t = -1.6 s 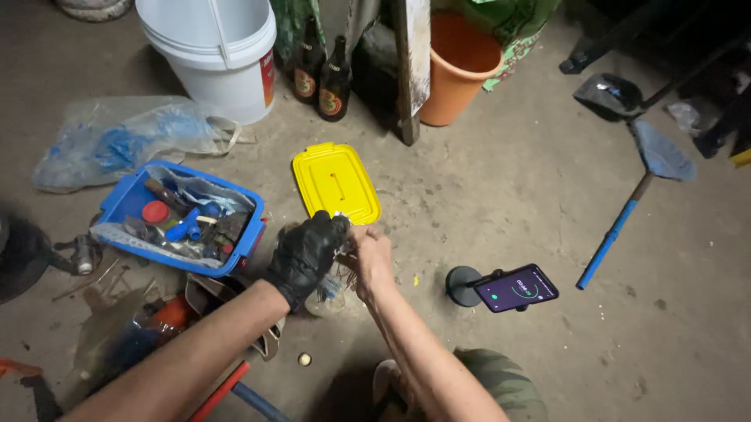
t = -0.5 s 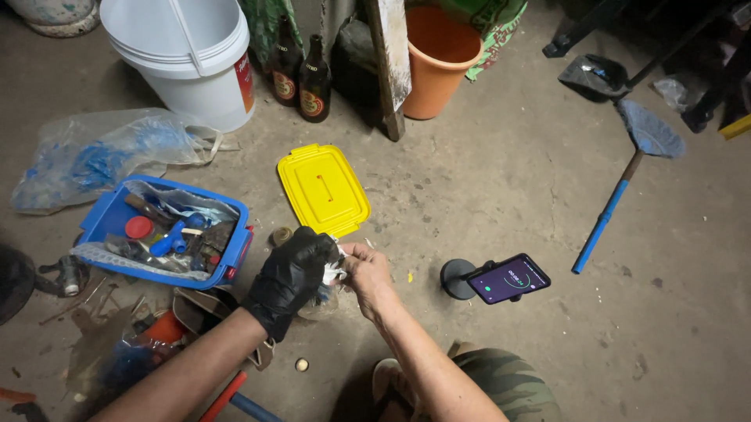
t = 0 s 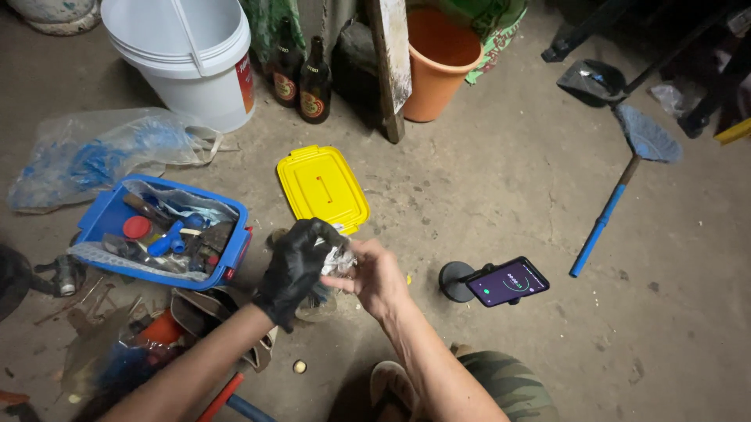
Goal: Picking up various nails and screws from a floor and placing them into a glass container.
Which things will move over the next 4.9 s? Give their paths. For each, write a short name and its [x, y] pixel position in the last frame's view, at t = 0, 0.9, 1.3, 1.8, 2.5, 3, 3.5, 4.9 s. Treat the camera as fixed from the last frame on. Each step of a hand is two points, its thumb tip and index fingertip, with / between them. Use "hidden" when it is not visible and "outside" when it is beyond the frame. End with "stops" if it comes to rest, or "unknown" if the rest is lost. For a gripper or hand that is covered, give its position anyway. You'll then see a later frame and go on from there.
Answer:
crumpled white paper wrapper: [338, 259] [330, 243] [376, 225] [391, 231] [369, 232] [373, 236] [351, 228] [346, 242]
left hand: [326, 244]/[332, 241] [325, 227]/[350, 229] [318, 216]/[359, 216] [316, 216]/[354, 217] [332, 231]/[342, 229] [333, 231]/[344, 236] [351, 231]/[350, 229] [337, 229]/[331, 233]
right hand: [354, 242]/[347, 241] [325, 250]/[342, 223] [399, 215]/[390, 210] [404, 226]/[379, 216] [386, 211]/[369, 223] [380, 233]/[369, 230] [367, 220]/[361, 219] [352, 240]/[351, 241]

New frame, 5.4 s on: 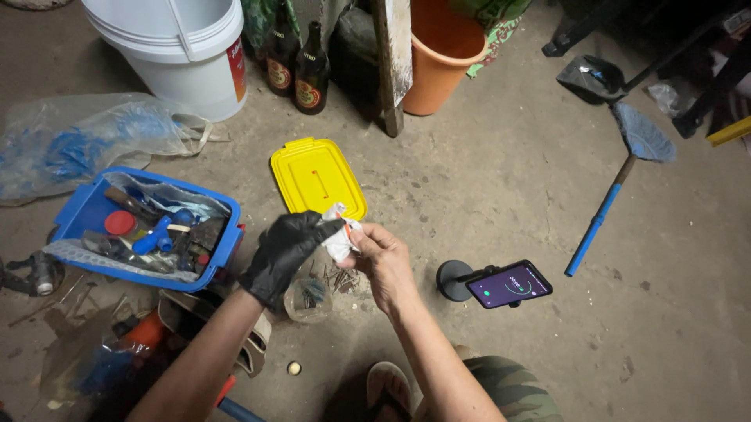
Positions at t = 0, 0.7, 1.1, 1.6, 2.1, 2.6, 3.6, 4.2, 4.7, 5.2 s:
crumpled white paper wrapper: [339, 236] [345, 232] [341, 235] [340, 232] [340, 240] [336, 228] [344, 231] [371, 221] [361, 229] [356, 231]
left hand: [332, 225]/[331, 232] [340, 233]/[345, 230] [336, 234]/[335, 235] [339, 229]/[337, 231] [329, 238]/[334, 233] [332, 228]/[330, 226] [340, 231]/[343, 225] [314, 236]/[320, 238] [342, 260]/[348, 270] [319, 213]/[329, 201]
right hand: [355, 232]/[346, 230] [362, 228]/[360, 230] [360, 235]/[351, 239] [352, 237]/[349, 242] [354, 244]/[348, 241] [358, 234]/[359, 229] [369, 232]/[364, 233] [399, 218]/[392, 221] [386, 223]/[382, 227] [380, 222]/[376, 226]

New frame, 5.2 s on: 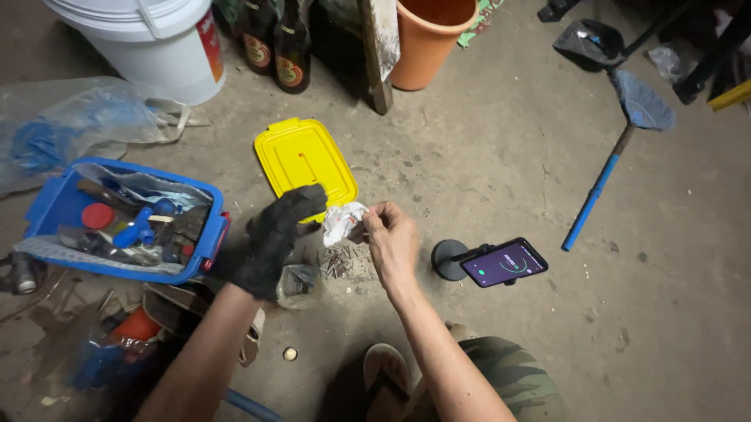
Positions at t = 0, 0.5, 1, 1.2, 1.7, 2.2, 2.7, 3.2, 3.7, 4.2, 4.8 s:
crumpled white paper wrapper: [344, 223] [331, 235] [343, 238] [344, 239] [338, 236] [342, 240] [336, 216] [337, 224] [338, 221] [322, 214] [338, 226]
left hand: [305, 205]/[316, 192] [334, 227]/[336, 222] [339, 235]/[343, 219] [340, 231]/[343, 222] [347, 236]/[347, 227] [335, 240]/[338, 233] [319, 211]/[324, 208] [324, 212]/[330, 214] [329, 215]/[332, 213] [317, 204]/[323, 206] [337, 225]/[342, 218]
right hand: [369, 213]/[365, 217] [352, 217]/[350, 216] [365, 215]/[354, 213] [361, 222]/[355, 218] [360, 213]/[361, 206] [356, 217]/[359, 209] [351, 213]/[347, 214] [354, 215]/[342, 211] [355, 212]/[348, 216] [329, 224]/[336, 216] [358, 216]/[353, 214]

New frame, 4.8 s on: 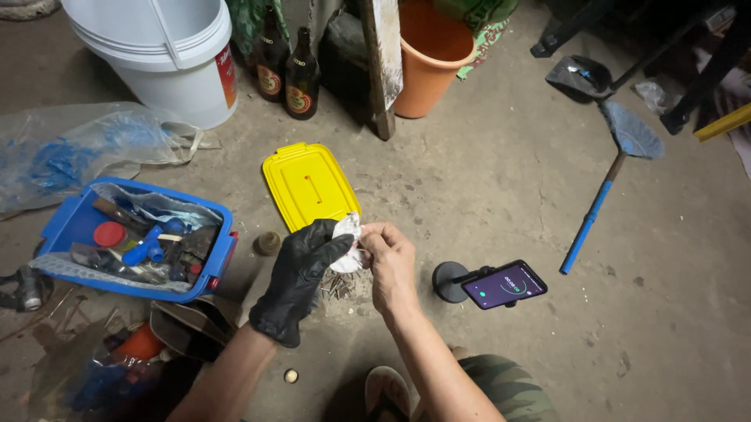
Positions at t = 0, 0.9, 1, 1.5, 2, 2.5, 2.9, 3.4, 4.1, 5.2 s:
crumpled white paper wrapper: [346, 244] [338, 242] [340, 245] [339, 246] [339, 233] [343, 229] [352, 230] [337, 226] [337, 236] [344, 249]
left hand: [345, 243]/[350, 236] [338, 237]/[331, 241] [336, 234]/[332, 236] [328, 236]/[341, 224] [332, 239]/[337, 228] [342, 241]/[341, 236] [350, 247]/[354, 239] [323, 223]/[330, 223] [326, 237]/[334, 233] [328, 232]/[318, 219]

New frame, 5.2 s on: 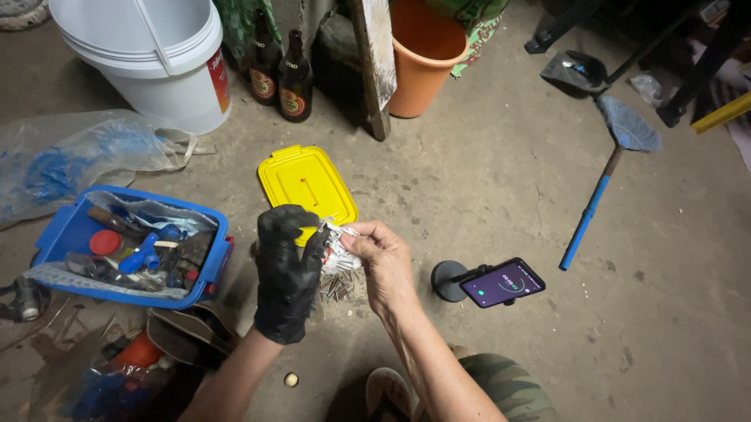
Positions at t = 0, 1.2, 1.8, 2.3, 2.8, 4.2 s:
crumpled white paper wrapper: [338, 250] [267, 242] [214, 267] hidden hidden hidden
left hand: [321, 233]/[310, 221] [220, 275]/[228, 274] [194, 271]/[197, 268] outside unknown
right hand: [347, 238]/[346, 231] [278, 230]/[274, 230] [276, 251]/[275, 242] [277, 252]/[282, 242] [342, 202]/[344, 193] [314, 306]/[322, 299]

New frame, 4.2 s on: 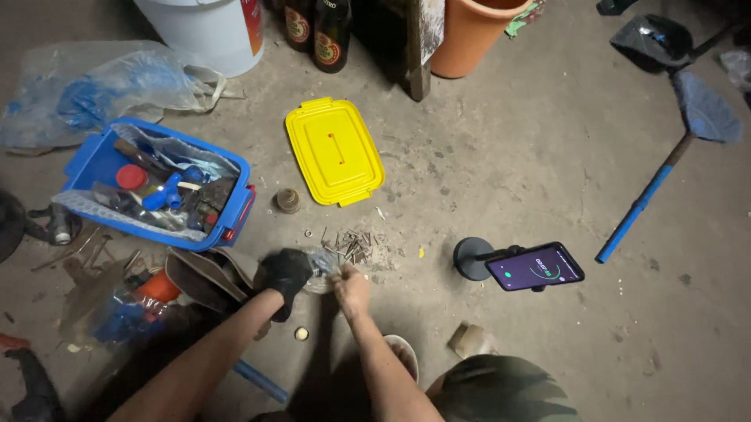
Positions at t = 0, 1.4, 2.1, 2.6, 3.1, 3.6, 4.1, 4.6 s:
clear plastic-lined container of nails: [317, 270] [319, 267] [301, 283] [361, 265] [377, 264] [360, 270] [340, 253] [342, 236]
single metal nail: hidden hidden hidden hidden [323, 255] [316, 254] [309, 237] hidden
left hand: [305, 266]/[302, 266] [292, 272]/[291, 252] [271, 306]/[271, 300] [250, 242]/[249, 246] [314, 246]/[312, 246] [297, 246]/[306, 245] [295, 244]/[307, 235] [306, 234]/[308, 222]
right hand: [332, 278]/[341, 271] [339, 250]/[322, 244] [328, 276]/[312, 266] [382, 262]/[369, 250] [402, 256]/[390, 247] [375, 254]/[360, 245] [356, 233]/[343, 232] [355, 225]/[338, 216]

